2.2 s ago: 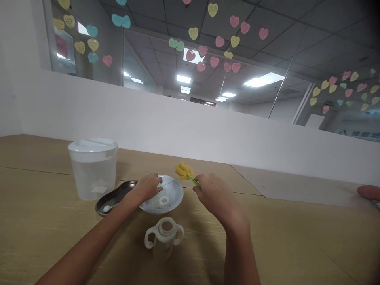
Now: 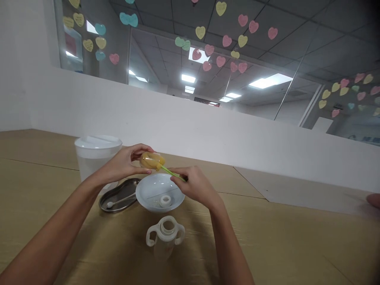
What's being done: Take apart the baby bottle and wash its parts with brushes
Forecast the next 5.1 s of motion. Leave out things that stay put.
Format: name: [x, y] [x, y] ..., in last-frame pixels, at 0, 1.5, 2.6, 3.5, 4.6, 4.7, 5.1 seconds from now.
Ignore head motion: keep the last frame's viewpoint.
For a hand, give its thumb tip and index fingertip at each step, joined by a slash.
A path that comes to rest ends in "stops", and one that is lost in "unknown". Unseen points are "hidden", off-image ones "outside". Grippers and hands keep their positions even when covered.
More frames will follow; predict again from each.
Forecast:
yellow sponge brush with green handle: [161, 165] [174, 153] [180, 158] [179, 161] [179, 162] [179, 162] [181, 158]
clear plastic bottle cap: [149, 161] [155, 157] [132, 176] hidden [131, 186] stops
white bottle screw ring: [166, 200] [166, 200] [166, 200] [166, 200] [164, 197] [164, 196] [168, 191]
left hand: [151, 173]/[155, 153] [157, 165]/[152, 140] [127, 179]/[134, 171] [134, 176]/[141, 165] [163, 200]/[165, 200] [163, 200]/[166, 199] [165, 190]/[167, 190]
right hand: [173, 178]/[164, 172] [183, 167]/[178, 165] [191, 171]/[187, 174] [191, 173]/[187, 176] [190, 173]/[187, 178] [190, 173]/[186, 177] [192, 171]/[186, 172]

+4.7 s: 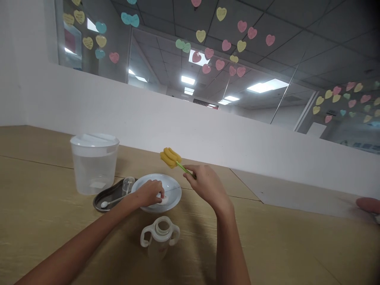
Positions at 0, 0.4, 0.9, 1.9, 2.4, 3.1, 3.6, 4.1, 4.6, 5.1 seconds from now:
yellow sponge brush with green handle: [176, 162] [178, 158] [184, 159] [185, 164] [184, 164] [179, 169] [170, 171] [164, 174] [170, 179] [164, 176]
white bottle screw ring: [160, 196] [164, 191] [158, 163] [161, 196] [160, 200] stops
clear silicone bottle nipple: hidden hidden hidden hidden hidden [150, 166] [158, 158] [151, 157] [152, 163] [153, 168]
left hand: [159, 200]/[162, 200] [162, 190]/[163, 190] [155, 168]/[161, 159] [162, 202]/[165, 194] [158, 205]/[168, 198] [153, 168]/[159, 145] [162, 163]/[159, 157] [155, 159]/[158, 156] [168, 176]/[173, 177] [155, 167]/[158, 169]
right hand: [187, 174]/[183, 177] [189, 172]/[183, 172] [194, 171]/[189, 173] [196, 175]/[190, 174] [194, 175]/[188, 173] [191, 178]/[186, 173] [182, 182]/[176, 185] [179, 183]/[171, 180] [182, 186]/[177, 184] [178, 185]/[173, 184]

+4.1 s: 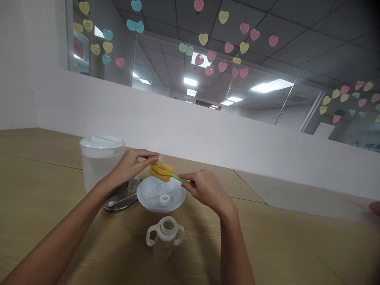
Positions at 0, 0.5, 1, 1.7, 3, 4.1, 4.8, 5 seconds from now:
yellow sponge brush with green handle: [169, 174] [174, 179] [168, 177] [172, 173] [176, 166] stops
clear silicone bottle nipple: [158, 158] [159, 164] [159, 168] [161, 164] [162, 157] [161, 157] [161, 158] [164, 161]
left hand: [161, 160]/[163, 157] [173, 176]/[177, 177] [160, 168]/[163, 170] [164, 163]/[165, 161] [165, 158]/[166, 150] [160, 158]/[163, 155] [158, 160]/[161, 157] [161, 163]/[165, 161]
right hand: [183, 183]/[176, 181] [187, 186]/[181, 185] [182, 185]/[178, 185] [186, 183]/[181, 183] [191, 179]/[184, 175] [190, 179]/[184, 174] [193, 182]/[186, 179] [194, 182]/[189, 184]

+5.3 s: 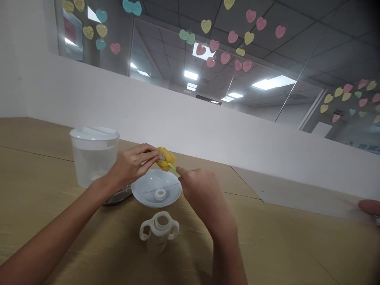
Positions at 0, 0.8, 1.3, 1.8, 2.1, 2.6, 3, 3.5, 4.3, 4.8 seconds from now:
yellow sponge brush with green handle: [169, 164] [164, 164] [162, 165] [162, 164] [163, 163] [163, 165] [160, 167] [159, 166] [172, 165] [171, 172]
clear silicone bottle nipple: [160, 156] [151, 147] [151, 148] [155, 151] [149, 144] [141, 143] [145, 147] [148, 145] [119, 175] [117, 182]
left hand: [157, 158]/[162, 157] [149, 150]/[155, 145] [149, 149]/[154, 148] [150, 151]/[156, 150] [148, 148]/[153, 142] [138, 143]/[152, 142] [145, 147]/[152, 147] [146, 146]/[152, 150] [122, 177]/[121, 175] [133, 177]/[126, 180]
right hand: [188, 180]/[182, 183] [183, 178]/[177, 180] [182, 182]/[175, 181] [182, 179]/[177, 183] [181, 178]/[175, 180] [183, 183]/[175, 182] [180, 186]/[173, 184] [177, 182]/[171, 182] [188, 180]/[182, 180] [186, 183]/[181, 186]

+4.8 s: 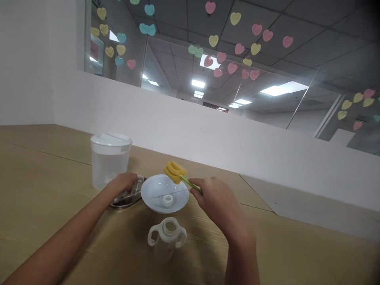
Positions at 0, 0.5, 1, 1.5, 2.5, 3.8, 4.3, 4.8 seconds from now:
yellow sponge brush with green handle: [180, 177] [186, 176] [186, 177] [185, 174] [181, 171] [172, 164] [176, 161] [178, 166]
white bottle screw ring: [168, 200] [168, 200] [167, 199] [172, 165] [164, 162] [153, 160] [155, 160] [136, 176]
right hand: [195, 188]/[190, 191] [199, 188]/[195, 186] [198, 188]/[194, 187] [198, 186]/[194, 187] [195, 185]/[192, 188] [188, 177]/[182, 174] [184, 175]/[180, 170] [191, 180]/[187, 183]

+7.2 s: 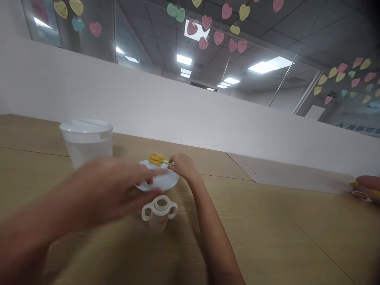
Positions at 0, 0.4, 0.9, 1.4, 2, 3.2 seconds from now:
yellow sponge brush with green handle: [162, 162] [160, 169] [160, 169] [161, 169] [163, 161] [157, 146]
baby bottle body with white handles: [159, 214] [159, 214] [159, 214] [159, 214] [161, 215] [131, 144]
right hand: [169, 167]/[170, 164] [166, 172]/[167, 170] [169, 170]/[169, 169] [170, 167]/[170, 167] [174, 161]/[173, 162] [174, 153]/[174, 163]

